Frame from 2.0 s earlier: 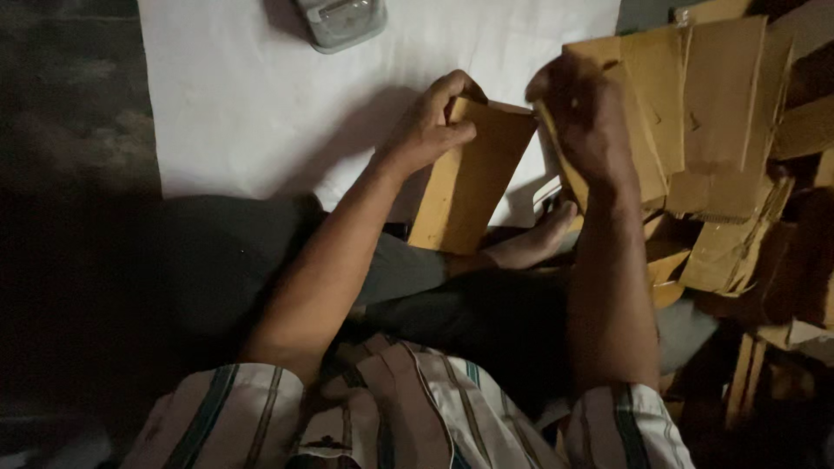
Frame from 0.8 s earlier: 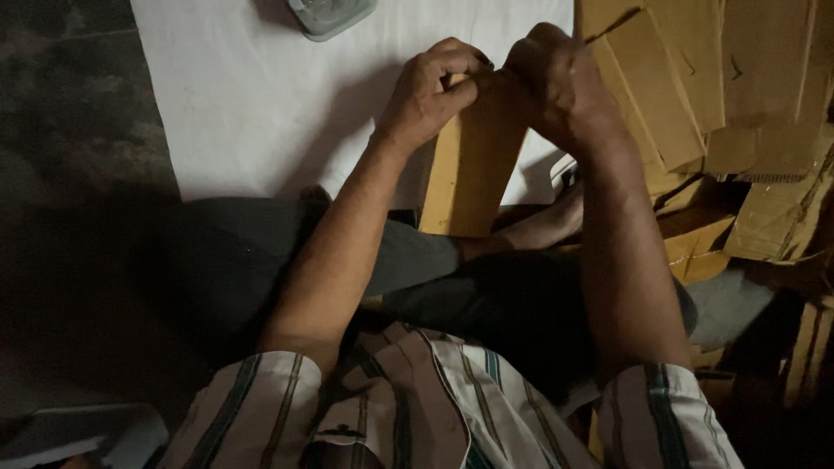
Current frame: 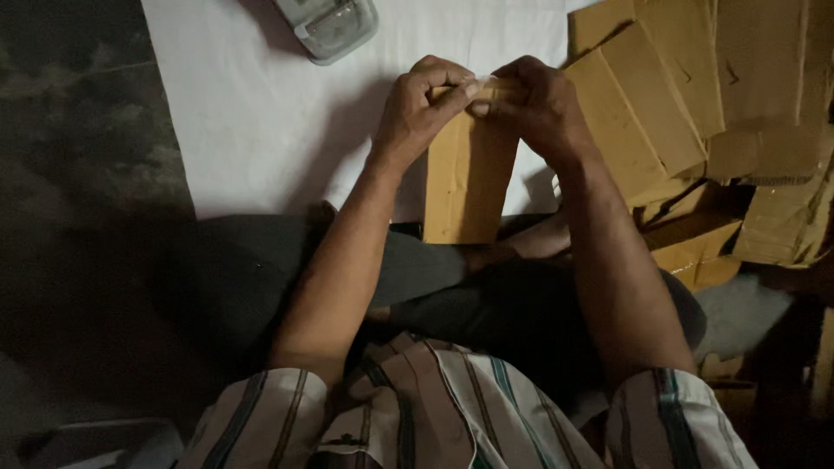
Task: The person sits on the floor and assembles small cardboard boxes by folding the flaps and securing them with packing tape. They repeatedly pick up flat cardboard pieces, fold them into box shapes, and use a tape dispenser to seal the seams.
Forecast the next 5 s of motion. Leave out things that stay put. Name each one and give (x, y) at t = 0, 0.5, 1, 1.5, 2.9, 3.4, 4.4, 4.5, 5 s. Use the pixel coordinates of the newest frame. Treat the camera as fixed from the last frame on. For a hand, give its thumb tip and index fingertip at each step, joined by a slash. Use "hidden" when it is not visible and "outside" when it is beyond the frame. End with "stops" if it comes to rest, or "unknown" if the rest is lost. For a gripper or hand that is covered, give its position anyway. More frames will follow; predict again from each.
small brown cardboard box: (469, 164) (470, 166) (474, 161) (473, 162) (471, 151) (445, 163) (447, 167) stops
left hand: (471, 89)/(469, 89) (478, 78)/(483, 59) (481, 96)/(490, 68) (485, 112)/(467, 41) (384, 64)/(403, 77) (444, 89)/(412, 83) (462, 108)/(423, 59) (459, 112)/(414, 55) (454, 115)/(431, 64)
right hand: (474, 112)/(495, 80) (503, 73)/(489, 78) (513, 56)/(489, 72) (512, 54)/(493, 66) (485, 117)/(490, 113) (451, 125)/(494, 69) (473, 91)/(476, 84) (471, 89)/(477, 88) (486, 88)/(489, 76)

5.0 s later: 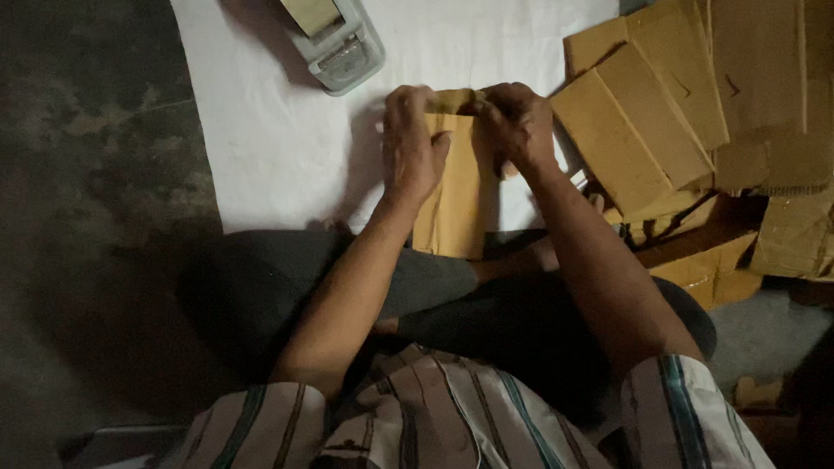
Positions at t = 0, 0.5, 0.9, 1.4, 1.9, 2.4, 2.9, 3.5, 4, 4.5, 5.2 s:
small brown cardboard box: (453, 182) (456, 182) (454, 182) (455, 182) (458, 178) (449, 181) (447, 171) (448, 145) (419, 120) (440, 146) (453, 177)
left hand: (453, 133)/(429, 88) (455, 137)/(444, 111) (456, 137)/(444, 110) (450, 134)/(443, 111) (449, 126)/(431, 98) (447, 127)/(436, 106) (443, 119)/(437, 101) (406, 85)/(409, 79) (393, 61)/(385, 43) (399, 62)/(396, 57) (439, 88)/(431, 72)
right hand: (484, 108)/(487, 96) (474, 109)/(469, 95) (484, 108)/(467, 98) (468, 105)/(472, 102) (487, 101)/(479, 102) (477, 118)/(475, 103) (474, 109)/(473, 93) (399, 50)/(398, 29) outside (349, 61)/(361, 72) (356, 68)/(368, 68)

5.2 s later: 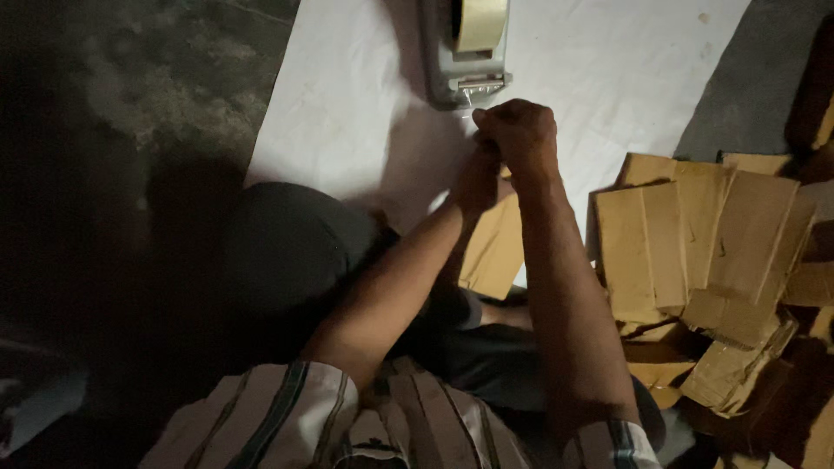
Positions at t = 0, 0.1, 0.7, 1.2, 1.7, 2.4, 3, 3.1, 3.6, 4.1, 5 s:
small brown cardboard box: (495, 241) (497, 244) (509, 226) (506, 233) (503, 235) (501, 237) (506, 228) (503, 228) (502, 231) (505, 228) (526, 233)
strip of clear tape: (470, 104) (474, 106) (608, 161) (562, 184) (549, 174) (556, 185) (553, 176) (551, 175) (553, 177) (551, 172) (572, 175)
left hand: (524, 164)/(522, 146) (530, 171)/(527, 153) (522, 179)/(527, 154) (536, 169)/(532, 162) (534, 166)/(526, 165) (541, 180)/(535, 166) (538, 169)/(534, 159) (540, 170)/(535, 161) (541, 172)/(537, 163) (534, 165)/(532, 146) (552, 182)/(563, 168)
right hand: (481, 114)/(486, 118) (478, 111)/(484, 121) (625, 165)/(631, 151) (578, 183)/(583, 169) (558, 180)/(571, 161) (570, 176)/(604, 175) (566, 178)/(594, 154) (571, 175)/(592, 162) (572, 177)/(577, 179) (555, 182)/(563, 174) (564, 189)/(622, 155)

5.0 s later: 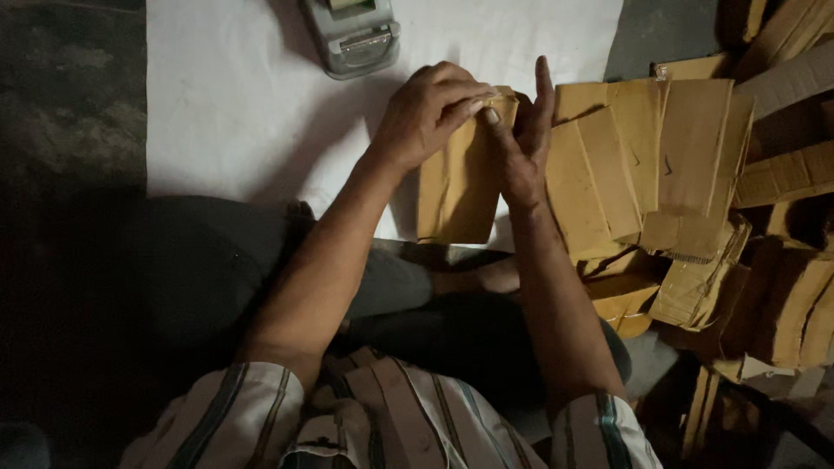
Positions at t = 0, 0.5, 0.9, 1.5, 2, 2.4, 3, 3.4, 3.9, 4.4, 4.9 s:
small brown cardboard box: (463, 169) (457, 176) (473, 139) (478, 98) (433, 85) (450, 95) (459, 94) (460, 90) (461, 96) (407, 139) (415, 137)
left hand: (477, 107)/(485, 89) (482, 111)/(479, 94) (454, 75)/(449, 62) (413, 85)/(411, 50) (356, 67)/(354, 40) (398, 89)/(383, 41) (398, 83)/(394, 37) (423, 85)/(392, 43) (432, 94)/(439, 29) (471, 190)/(501, 66) (473, 184)/(520, 67)
right hand: (487, 112)/(541, 60) (497, 106)/(490, 91) (515, 92)/(526, 61) (518, 122)/(551, 95) (483, 103)/(517, 63) (454, 119)/(516, 83) (522, 126)/(535, 102) (521, 117)/(531, 92) (551, 99)/(524, 102) (549, 120)/(541, 112) (497, 132)/(474, 135)

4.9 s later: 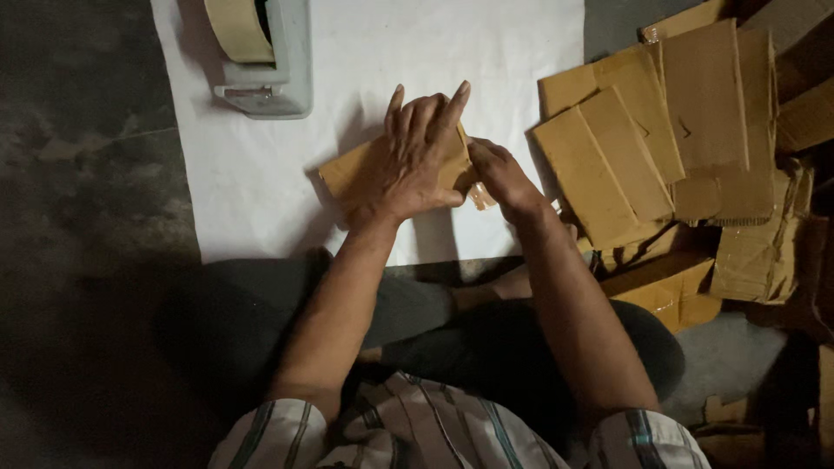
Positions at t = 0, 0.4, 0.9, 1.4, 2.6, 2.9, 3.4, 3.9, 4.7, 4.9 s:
small brown cardboard box: (394, 172) (400, 170) (402, 161) (400, 159) (381, 169) (369, 174) (392, 159) (403, 155) (405, 134) (391, 103)
left hand: (462, 201)/(463, 86) (469, 198)/(472, 90) (471, 187)/(469, 97) (462, 186)/(468, 99) (445, 171)/(447, 75) (432, 193)/(379, 101) (354, 170)/(316, 150) (385, 170)/(328, 124) (373, 107)/(356, 103) (352, 144)/(304, 135)
right hand: (472, 146)/(456, 153) (475, 149)/(460, 157) (490, 134)/(466, 137) (488, 115)/(480, 136) (459, 138)/(454, 126) (448, 158)/(451, 126) (447, 151)/(460, 113) (432, 157)/(461, 107) (533, 152)/(522, 104) (517, 114)/(517, 74)

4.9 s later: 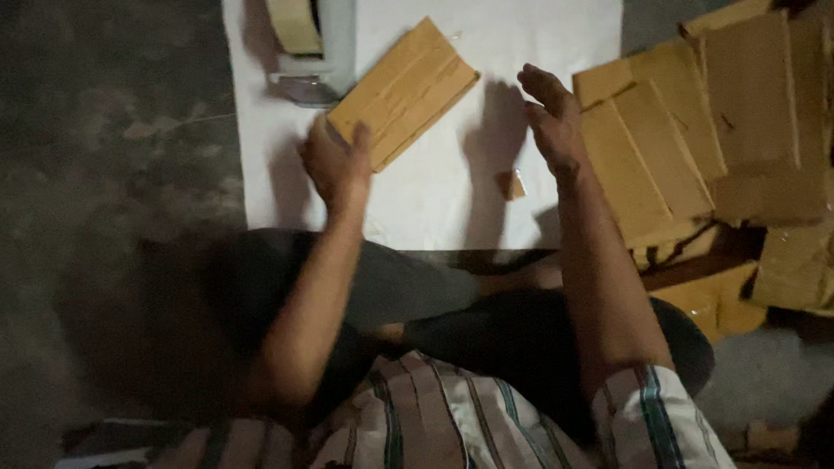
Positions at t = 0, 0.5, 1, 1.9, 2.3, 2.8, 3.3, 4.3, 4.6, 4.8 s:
small brown cardboard box: (403, 94) (395, 117) (408, 130) (410, 131) (413, 131) (400, 126) (400, 129) (418, 120) stops
grey tape dispenser: (313, 47) (313, 47) (313, 47) (313, 47) (313, 47) (313, 47) (313, 47) (313, 47) (289, 27) (280, 24)
left hand: (363, 131)/(321, 122) (363, 128)/(313, 110) (409, 146)/(363, 92) (413, 149)/(369, 93) (453, 168)/(423, 84) (464, 155)/(435, 73) (466, 160)/(439, 75) (332, 94)/(307, 86) (295, 94)/(310, 95) (286, 94)/(312, 91)
right hand: (524, 106)/(525, 69) (476, 108)/(486, 88) (475, 113)/(476, 114) (482, 120)/(476, 110) (476, 119)/(476, 117) (470, 110)/(473, 114) (573, 81)/(573, 88) (532, 163)/(555, 155) (317, 37)/(345, 55) (317, 48)/(336, 55)

